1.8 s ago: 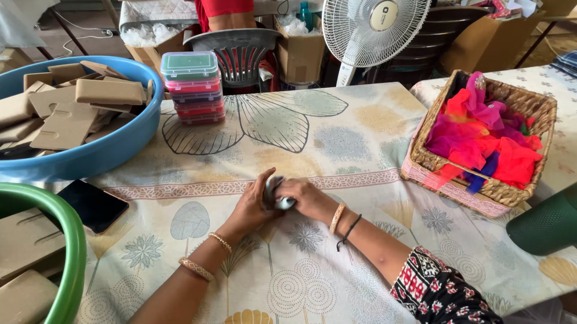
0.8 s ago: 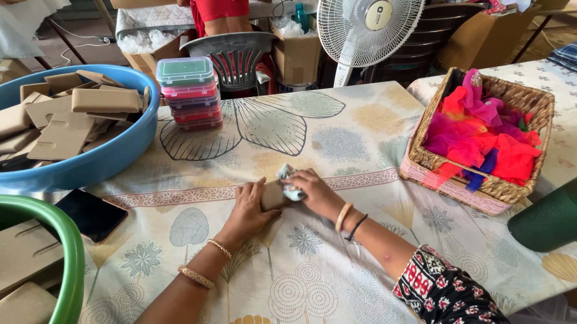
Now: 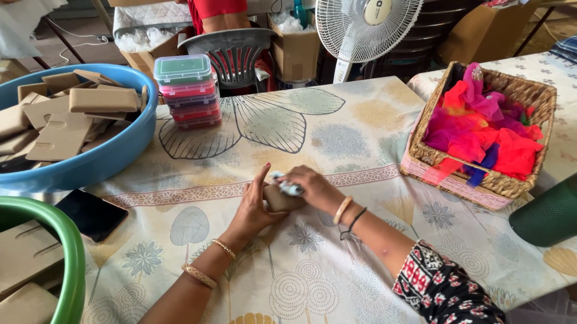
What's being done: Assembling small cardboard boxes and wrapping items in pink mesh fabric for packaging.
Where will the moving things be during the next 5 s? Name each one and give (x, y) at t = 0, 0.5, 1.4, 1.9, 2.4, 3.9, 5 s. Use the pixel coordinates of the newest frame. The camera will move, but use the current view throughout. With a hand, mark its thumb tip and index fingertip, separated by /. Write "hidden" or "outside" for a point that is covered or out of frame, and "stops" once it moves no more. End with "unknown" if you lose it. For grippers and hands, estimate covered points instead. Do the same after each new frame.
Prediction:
light blue patterned wiping cloth: (288, 185) (280, 209) (317, 197) (305, 179) (291, 172) (321, 164) (320, 164)
brown cardboard box piece: (282, 199) (292, 189) (287, 195) (290, 195) (277, 190) (298, 187) (298, 187)
left hand: (288, 219)/(267, 164) (282, 218)/(270, 164) (285, 220)/(274, 169) (282, 218)/(278, 175) (292, 216)/(273, 170) (265, 200)/(260, 187) outside
right hand: (293, 189)/(280, 185) (279, 212)/(268, 205) (333, 197)/(319, 196) (293, 186)/(298, 170) (296, 175)/(286, 173) (329, 168)/(327, 153) (330, 168)/(326, 155)

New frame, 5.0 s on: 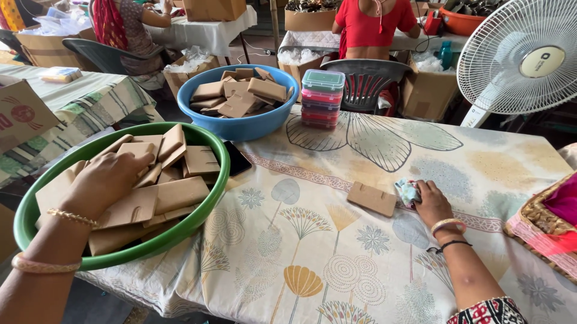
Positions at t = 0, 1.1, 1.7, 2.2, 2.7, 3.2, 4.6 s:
light blue patterned wiping cloth: (407, 192) (400, 193) (402, 190) (387, 192) (350, 199) (341, 212) (352, 219)
brown cardboard box piece: hidden (212, 160) (340, 224) (352, 206) (336, 199) (341, 195) (343, 201)
left hand: (135, 173)/(147, 165) (214, 143)/(224, 128) (354, 208)/(357, 185) (338, 224)/(357, 182) (339, 219)/(349, 181) (332, 224)/(348, 178) (337, 222)/(353, 175)
right hand: (416, 200)/(416, 185) (410, 201)/(406, 183) (400, 194)/(403, 181) (392, 200)/(396, 184) (356, 216)/(357, 192) (345, 218)/(344, 209) (365, 224)/(349, 217)

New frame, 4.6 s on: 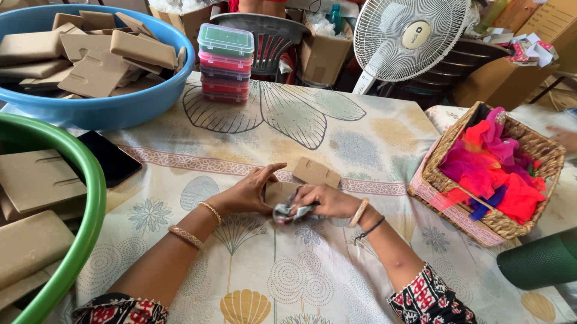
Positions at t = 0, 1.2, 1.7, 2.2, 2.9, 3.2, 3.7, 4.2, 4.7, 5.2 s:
light blue patterned wiping cloth: (292, 212) (281, 199) (290, 182) (307, 173) (276, 181) (269, 204) (307, 166) (313, 176) (315, 174) (321, 180)
brown cardboard box piece: (280, 194) (298, 190) (285, 197) (299, 205) (280, 163) (279, 167) (287, 198) (299, 210) (301, 205) (293, 200)
left hand: (277, 220)/(287, 163) (276, 217)/(288, 162) (279, 214)/(291, 162) (280, 222)/(306, 180) (264, 170)/(283, 172) (264, 162)/(288, 174) (283, 177)/(300, 195) (301, 204)/(307, 192) (283, 206)/(306, 186) (289, 229)/(294, 178)
right hand: (307, 216)/(289, 211) (280, 211)/(269, 200) (293, 196)/(290, 178) (304, 176)/(303, 173) (278, 205)/(269, 187) (287, 217)/(271, 213) (301, 185)/(299, 173) (312, 173)/(308, 183) (315, 174)/(310, 188) (329, 163)/(318, 174)

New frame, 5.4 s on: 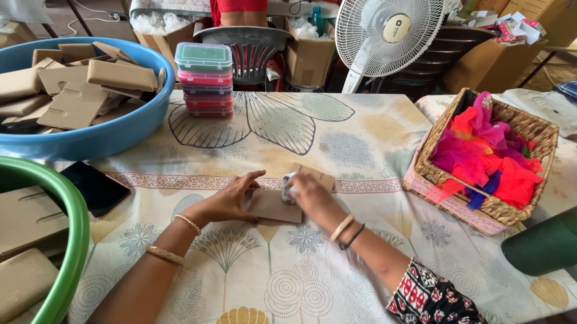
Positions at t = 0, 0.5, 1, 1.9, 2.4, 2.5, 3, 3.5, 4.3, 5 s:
light blue patterned wiping cloth: (288, 189) (266, 185) (254, 195) (280, 208) (300, 175) (285, 195) (281, 189) (292, 187) (329, 178) (293, 192)
brown cardboard box piece: (314, 178) (314, 178) (314, 178) (314, 178) (314, 178) (314, 178) (314, 178) (314, 178) (309, 181) (298, 207)
brown cardboard box piece: (275, 206) (266, 208) (266, 206) (265, 203) (283, 203) (274, 204) (278, 208) (286, 207) (288, 204) (285, 213)
left hand: (258, 228)/(265, 172) (261, 228)/(266, 170) (260, 226)/(263, 164) (263, 225)/(269, 180) (269, 223)/(276, 184) (271, 219)/(278, 180) (279, 225)/(285, 172) (279, 223)/(286, 173) (272, 223)/(274, 180) (280, 200)/(278, 168)
right hand: (290, 192)/(292, 186) (280, 199)/(271, 192) (263, 217)/(255, 206) (293, 226)/(278, 223) (299, 195)/(293, 186) (281, 204)/(276, 179) (276, 195)/(284, 181) (284, 189)/(290, 177) (317, 184)/(334, 173) (288, 188)/(286, 176)

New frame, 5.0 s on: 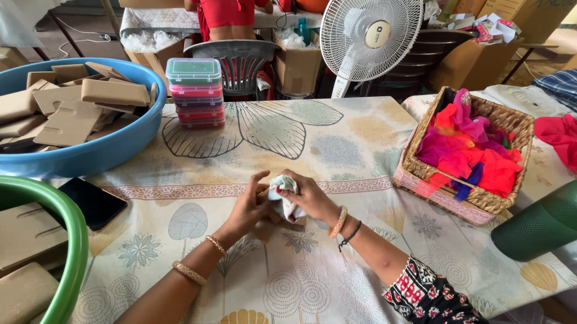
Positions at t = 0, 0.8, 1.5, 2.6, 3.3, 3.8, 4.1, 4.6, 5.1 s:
light blue patterned wiping cloth: (286, 194) (304, 205) (298, 186) (271, 198) (306, 193) (303, 180) (303, 183) (293, 176) (284, 201)
brown cardboard box piece: (287, 205) (277, 207) (272, 187) hidden (274, 194) (276, 196) (269, 188) (269, 186) (273, 182)
brown cardboard box piece: (279, 216) (275, 214) (273, 195) hidden (276, 197) (278, 199) (270, 189) (270, 188) (273, 184)
left hand: (273, 203)/(269, 173) (259, 197)/(261, 186) (271, 194)/(261, 172) (271, 209)/(272, 197) (275, 212)/(272, 199) (279, 211)/(278, 198) (268, 196)/(268, 186) (272, 196)/(269, 183) (270, 195)/(259, 191)
right hand: (280, 191)/(278, 179) (292, 222)/(293, 188) (291, 197)/(288, 177) (256, 213)/(251, 191) (309, 182)/(302, 177) (296, 179)/(290, 173) (308, 172)/(295, 169) (294, 176)/(279, 179) (286, 194)/(275, 206)

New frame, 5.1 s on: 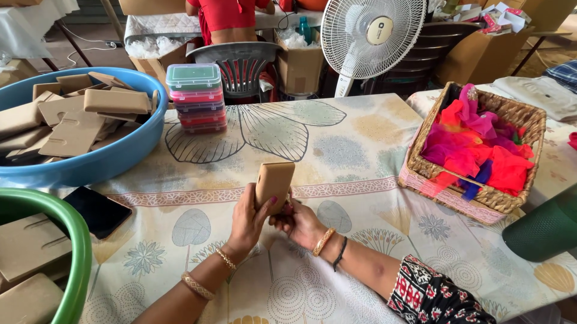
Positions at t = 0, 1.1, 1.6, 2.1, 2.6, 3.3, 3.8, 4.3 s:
light blue patterned wiping cloth: (288, 203) (348, 168) (419, 170) (427, 166) (426, 208) (431, 206) stops
brown cardboard box piece: (274, 185) (251, 191) (256, 191) (257, 190) (256, 191) (256, 189) (255, 188) (240, 196)
brown cardboard box piece: (275, 186) (252, 187) (257, 187) (258, 186) (257, 187) (257, 186) (256, 185) (242, 191)
left hand: (272, 199)/(261, 194) (254, 207)/(250, 184) (254, 206)/(252, 183) (254, 206)/(252, 183) (254, 206)/(252, 184) (254, 206)/(252, 182) (254, 203)/(251, 181) (293, 191)/(288, 182)
right hand: (289, 196)/(278, 208) (354, 167)/(354, 160) (435, 153)/(433, 150) (452, 163)/(450, 152) (433, 181)/(437, 180) (452, 170)/(450, 165) (455, 159)/(460, 161) (445, 163)/(456, 156)

